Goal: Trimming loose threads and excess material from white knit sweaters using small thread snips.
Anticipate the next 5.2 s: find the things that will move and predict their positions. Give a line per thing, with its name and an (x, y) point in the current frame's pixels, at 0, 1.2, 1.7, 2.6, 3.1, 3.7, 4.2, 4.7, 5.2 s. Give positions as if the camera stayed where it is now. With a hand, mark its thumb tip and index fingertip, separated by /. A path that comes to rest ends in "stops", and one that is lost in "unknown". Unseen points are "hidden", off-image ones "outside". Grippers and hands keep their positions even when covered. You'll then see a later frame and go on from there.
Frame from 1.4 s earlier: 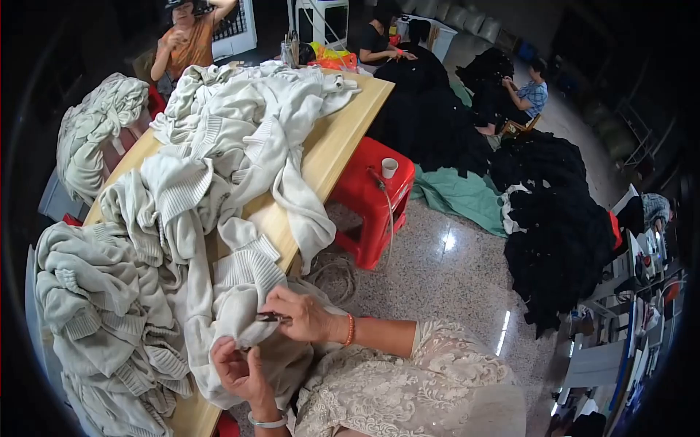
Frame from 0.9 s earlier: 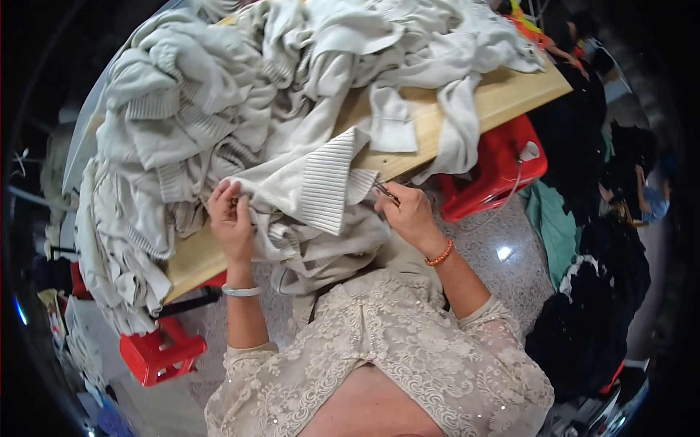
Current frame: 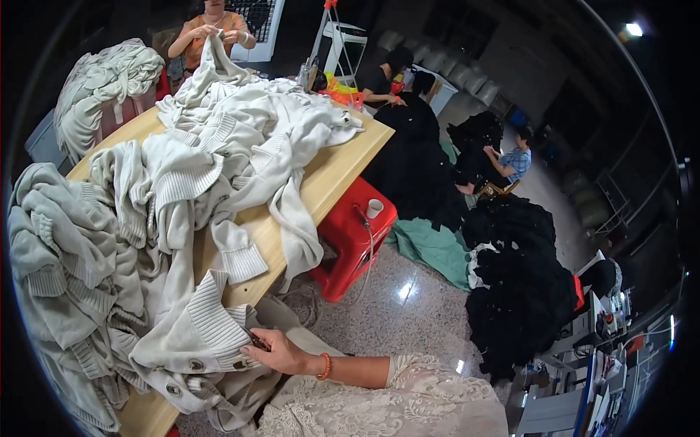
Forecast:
small thread snips: (258, 341) (274, 317) (285, 310) (254, 354) (265, 345) (278, 335) (265, 338) (265, 355) (254, 334)
white knit buttoned sweater: (199, 347) (204, 341) (208, 343) (208, 331) stops
left hand: outside (286, 400)/(285, 384) (209, 357)/(220, 349) (224, 357)/(231, 352) (239, 357)/(239, 345) (226, 356)/(230, 346) (236, 370)/(222, 362) (227, 366)/(222, 349) (223, 360)/(219, 349)
right hand: (244, 350)/(240, 345) (260, 330)/(254, 325) (275, 321)/(270, 322) (250, 364)/(239, 337) (259, 348)/(243, 335) (268, 355)/(267, 356) (254, 354)/(252, 355) (256, 362)/(252, 361) (265, 343)/(248, 320)

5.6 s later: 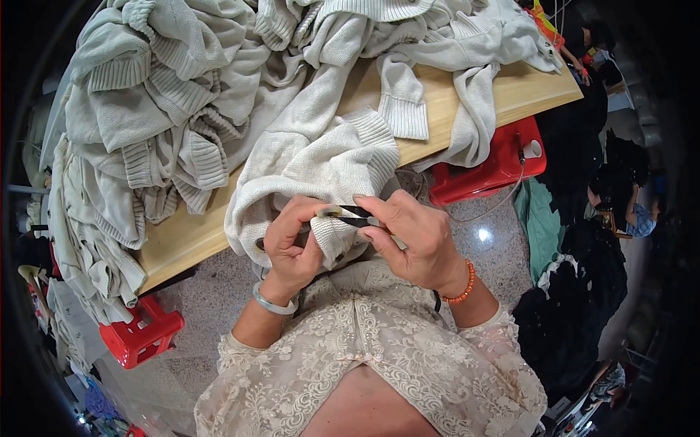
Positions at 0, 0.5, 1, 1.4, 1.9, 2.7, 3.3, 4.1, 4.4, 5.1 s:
small thread snips: (363, 216) (368, 216) (364, 219) (359, 221) (358, 220) (372, 222) (370, 267) (401, 212) (406, 214) (396, 211)
white knit buttoned sweater: (308, 177) (309, 176) (309, 177) (311, 176) (312, 173) (324, 176) (325, 174) (313, 178) stops
left hand: (324, 220)/(328, 208) (328, 220)/(333, 206) (330, 220)/(336, 206) (335, 222)/(339, 209) (337, 221)/(339, 206) (330, 217)/(334, 207) (311, 208)/(315, 195) (338, 218)/(339, 206) (340, 217)/(340, 210) (344, 213)/(343, 198)
right hand: (367, 231)/(364, 197) (375, 229)/(372, 197) (372, 231)/(370, 201) (367, 235)/(367, 203) (368, 233)/(367, 202) (367, 234)/(376, 203) (359, 278)/(359, 273) (369, 212)/(362, 202) (374, 210)/(364, 202) (359, 214)/(365, 194)

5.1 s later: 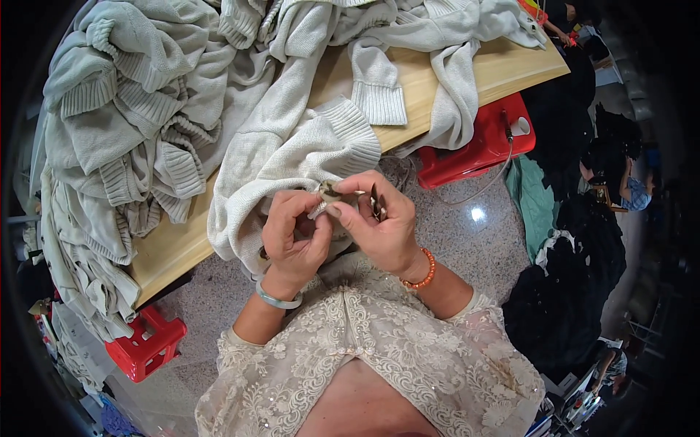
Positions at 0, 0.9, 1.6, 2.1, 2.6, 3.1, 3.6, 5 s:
small thread snips: (376, 203) (359, 184) (403, 178) (350, 207) (337, 214) (348, 219) (353, 220) (368, 209)
white knit buttoned sweater: (287, 175) (299, 160) (295, 170) (299, 162) (304, 163) (299, 162) (296, 167) (295, 175)
left hand: (323, 209)/(318, 194) (318, 216)/(324, 203) (319, 216)/(328, 205) (321, 218)/(321, 204) (324, 215)/(322, 210) (326, 220)/(327, 211) (316, 219)/(316, 213) (328, 220)/(333, 213)
right hand: (337, 209)/(342, 188) (325, 199)/(325, 182) (366, 185)/(363, 171) (337, 207)/(333, 190) (337, 220)/(333, 198) (341, 219)/(335, 200) (332, 225)/(333, 193) (367, 219)/(377, 208)

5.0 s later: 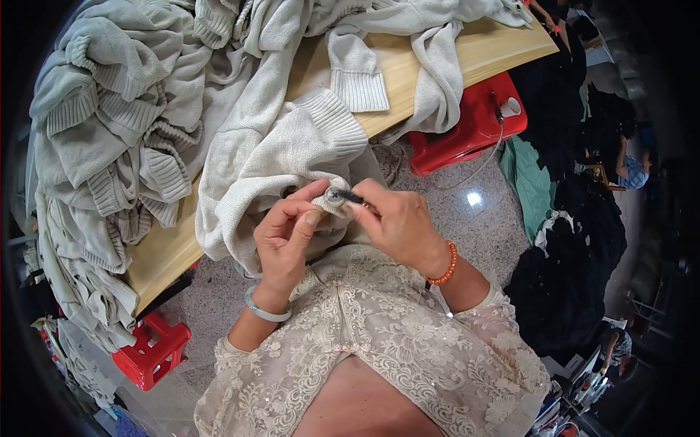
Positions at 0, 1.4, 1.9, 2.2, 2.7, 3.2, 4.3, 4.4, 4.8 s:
small thread snips: (354, 199) (337, 223) (373, 224) (365, 212) (332, 227) (337, 193) (318, 208) stops
left hand: (313, 213)/(317, 205) (285, 228)/(298, 240) (273, 186)/(294, 178) (274, 193)/(296, 188) (280, 199)/(301, 200) (277, 194)/(303, 183) (276, 196)/(294, 199) (276, 196)/(294, 199) (282, 195)/(299, 202)
right hand: (353, 209)/(363, 197) (328, 201)/(313, 194) (341, 204)/(336, 194) (324, 213)/(321, 180) (336, 210)/(318, 199) (345, 205)/(325, 169) (333, 219)/(315, 189) (332, 221)/(313, 191) (333, 217)/(314, 195)

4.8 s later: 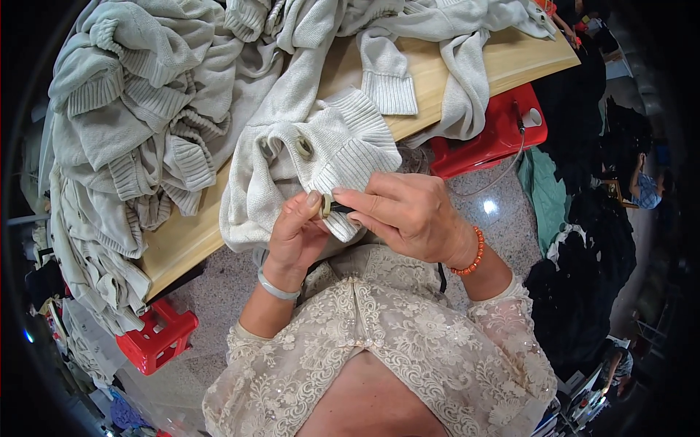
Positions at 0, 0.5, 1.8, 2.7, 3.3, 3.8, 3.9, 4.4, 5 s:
small thread snips: (345, 206) (346, 208) (347, 203) (361, 193) (367, 192) (359, 196) (353, 204) (360, 203) (363, 199)
left hand: (310, 191)/(326, 199) (307, 194)/(324, 194) (304, 191)/(326, 186) (315, 183)/(332, 188) (313, 183)/(335, 185) (315, 184)/(332, 189) (312, 186)/(330, 187) (303, 199)/(326, 188) (312, 186)/(323, 186)
right hand: (360, 216)/(344, 193) (360, 220)/(344, 195) (367, 212)/(347, 187) (373, 204)/(356, 182) (372, 202)/(363, 172) (371, 208)/(358, 184) (367, 210)/(355, 188) (349, 214)/(348, 181) (359, 202)/(359, 186)

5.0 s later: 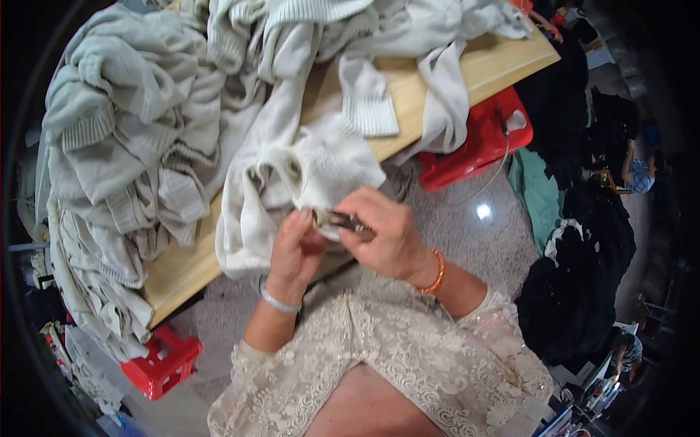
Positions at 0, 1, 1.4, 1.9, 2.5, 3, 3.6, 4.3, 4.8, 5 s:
small thread snips: (350, 224) (390, 195) (345, 218) (365, 212) (405, 201) (519, 192) (361, 248) (475, 141) (420, 138) (414, 132)
white knit buttoned sweater: (291, 186) (287, 195) (290, 195) (286, 189) (301, 201) (350, 187) (326, 191) (352, 187) (323, 201) (322, 194)
left hand: (301, 213)/(312, 213) (295, 204)/(313, 196) (303, 212)/(316, 211) (293, 208)/(318, 192) (318, 231)/(312, 211) (271, 238)/(255, 219) (320, 244)/(330, 230) (270, 249)/(260, 198) (221, 241)/(210, 205) (221, 233)/(217, 208)
right hand: (346, 226)/(345, 211) (364, 198)/(359, 192) (342, 218)/(338, 209) (355, 233)/(354, 194) (383, 198)/(388, 187) (501, 178)/(503, 171) (342, 268)/(334, 219) (440, 140)/(433, 131) (402, 148)/(387, 153) (400, 139)/(384, 150)

